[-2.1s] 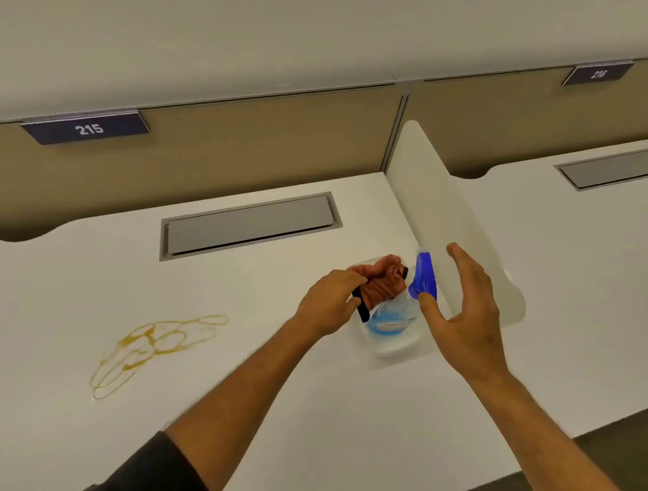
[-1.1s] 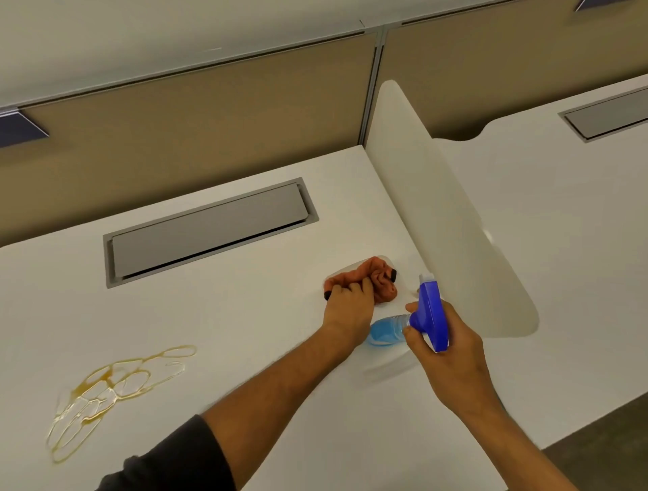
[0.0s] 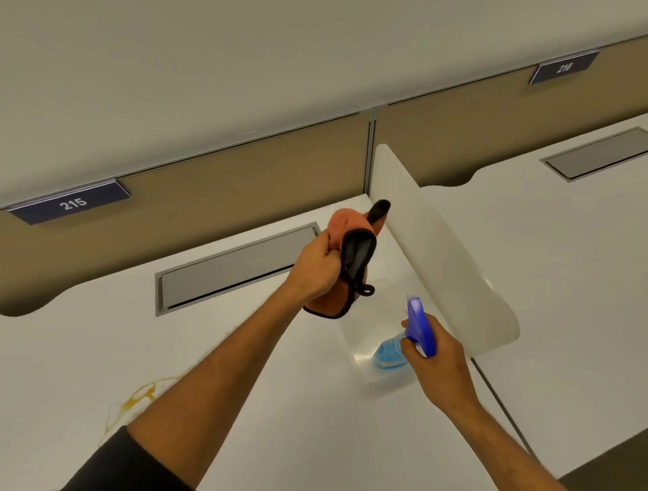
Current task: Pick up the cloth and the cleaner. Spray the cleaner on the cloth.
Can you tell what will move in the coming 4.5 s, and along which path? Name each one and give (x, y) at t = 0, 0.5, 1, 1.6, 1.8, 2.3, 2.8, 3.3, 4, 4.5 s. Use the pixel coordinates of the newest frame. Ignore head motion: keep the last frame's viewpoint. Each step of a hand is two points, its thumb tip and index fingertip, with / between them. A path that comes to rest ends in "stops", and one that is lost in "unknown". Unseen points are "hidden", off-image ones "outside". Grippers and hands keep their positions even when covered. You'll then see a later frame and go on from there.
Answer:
orange cloth with black trim: (346, 261) (313, 311) (285, 363) (223, 383) (185, 396) (119, 401) (22, 399) outside outside outside
spray bottle with blue trigger head: (406, 341) (397, 355) (391, 363) (385, 368) (379, 370) (368, 379) (331, 404) outside outside outside
left hand: (339, 246)/(347, 242) (326, 298)/(293, 234) (270, 281)/(299, 316) (209, 365)/(246, 337) (169, 375)/(198, 347) (133, 364)/(115, 369) outside/(28, 346) outside outside outside
right hand: (400, 343)/(412, 317) (391, 356)/(404, 331) (386, 367)/(399, 338) (375, 375)/(390, 340) (370, 374)/(386, 342) (359, 381)/(372, 358) (303, 369)/(316, 345) outside outside outside

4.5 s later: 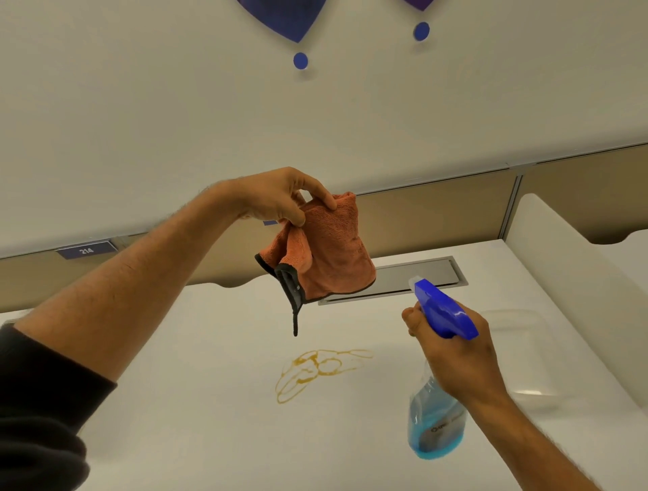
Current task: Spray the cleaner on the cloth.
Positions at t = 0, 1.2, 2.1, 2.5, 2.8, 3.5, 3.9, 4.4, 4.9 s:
orange cloth with black trim: (321, 251) (347, 304) (355, 324) (343, 337) (313, 337) (368, 364) (385, 336) (399, 309) (364, 284)
spray bottle with blue trigger head: (438, 383) (543, 343) (540, 353) (534, 352) (534, 352) (534, 352) (534, 352) (545, 354) (530, 340)
left hand: (300, 224)/(334, 212) (329, 284)/(357, 275) (333, 305)/(362, 295) (323, 314)/(353, 305) (299, 320)/(328, 311) (353, 354)/(357, 346) (388, 316)/(398, 296) (389, 291)/(403, 267) (360, 259)/(384, 226)
right hand: (408, 314)/(427, 314) (529, 298)/(562, 298) (546, 320)/(588, 287) (483, 273)/(511, 244) (378, 327)/(382, 295) (378, 327)/(373, 318) (604, 310)/(628, 291) (540, 322)/(557, 308) (515, 286)/(508, 281)

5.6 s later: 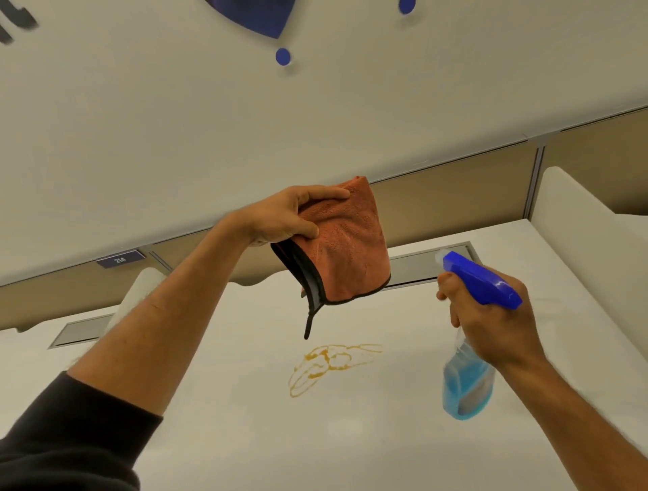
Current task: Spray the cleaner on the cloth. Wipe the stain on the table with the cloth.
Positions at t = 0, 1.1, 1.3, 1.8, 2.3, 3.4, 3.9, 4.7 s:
orange cloth with black trim: (339, 246) (326, 255) (332, 270) (356, 316) (336, 334) (334, 347) (346, 362) (352, 392)
spray bottle with blue trigger head: (473, 353) (445, 382) (464, 376) (540, 423) (574, 449) stops
left hand: (314, 235)/(346, 198) (306, 245)/(342, 209) (307, 255)/(344, 222) (333, 299)/(372, 274) (309, 324)/(352, 299) (313, 370)/(325, 370) (267, 374)/(261, 351) (263, 374)/(261, 353)
right hand: (448, 281)/(447, 279) (391, 309)/(401, 318) (422, 306)/(435, 315) (502, 394)/(530, 377) (561, 422)/(592, 367) (355, 383)/(350, 373) (330, 355)/(352, 337) (332, 400)/(352, 366)

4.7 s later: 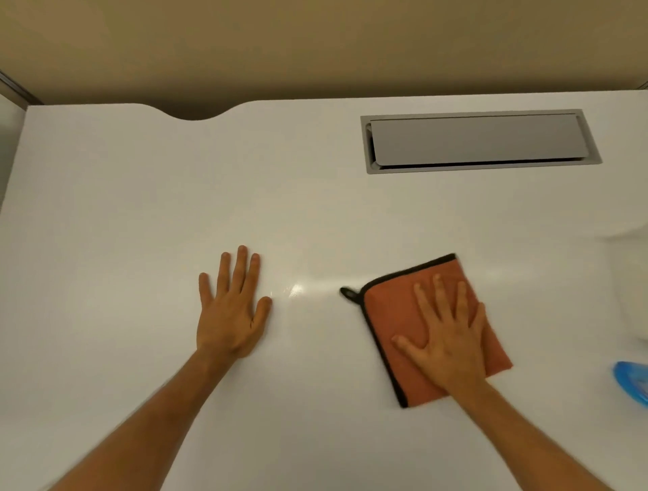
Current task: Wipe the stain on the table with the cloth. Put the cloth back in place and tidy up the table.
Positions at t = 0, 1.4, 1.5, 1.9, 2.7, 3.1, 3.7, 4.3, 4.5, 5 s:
orange cloth with black trim: (430, 329) (379, 209) (339, 222) (378, 334) (444, 362) (511, 401) outside outside outside outside
left hand: (264, 296)/(252, 258) (286, 305)/(255, 255) (285, 304)/(254, 255) (291, 316)/(253, 256) (394, 357)/(368, 343) (398, 358)/(377, 300) (596, 402)/(586, 379) outside outside outside
right hand: (396, 338)/(420, 288) (344, 224)/(369, 184) (303, 247)/(322, 200) (340, 357)/(353, 296) (469, 321)/(471, 310) (515, 363)/(487, 338) outside outside outside outside

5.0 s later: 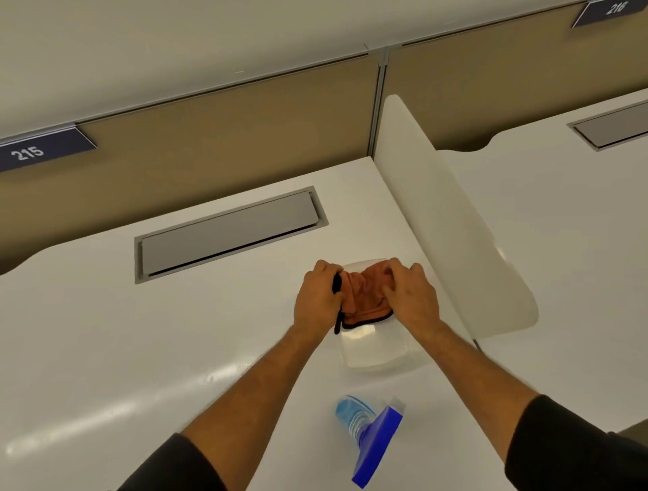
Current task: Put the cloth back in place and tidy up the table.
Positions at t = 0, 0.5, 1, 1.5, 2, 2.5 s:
spray bottle with blue trigger head: (366, 428) (366, 428) (356, 417) (371, 347) (379, 320) (378, 335)
left hand: (336, 295)/(340, 275) (319, 354)/(330, 330) (352, 445)/(353, 394) (371, 387)/(363, 339) (389, 348)/(372, 320) (380, 374)/(366, 329)
right hand: (391, 284)/(388, 276) (395, 343)/(379, 324) (352, 446)/(359, 385) (378, 385)/(392, 327) (393, 331)/(401, 295) (387, 348)/(395, 301)

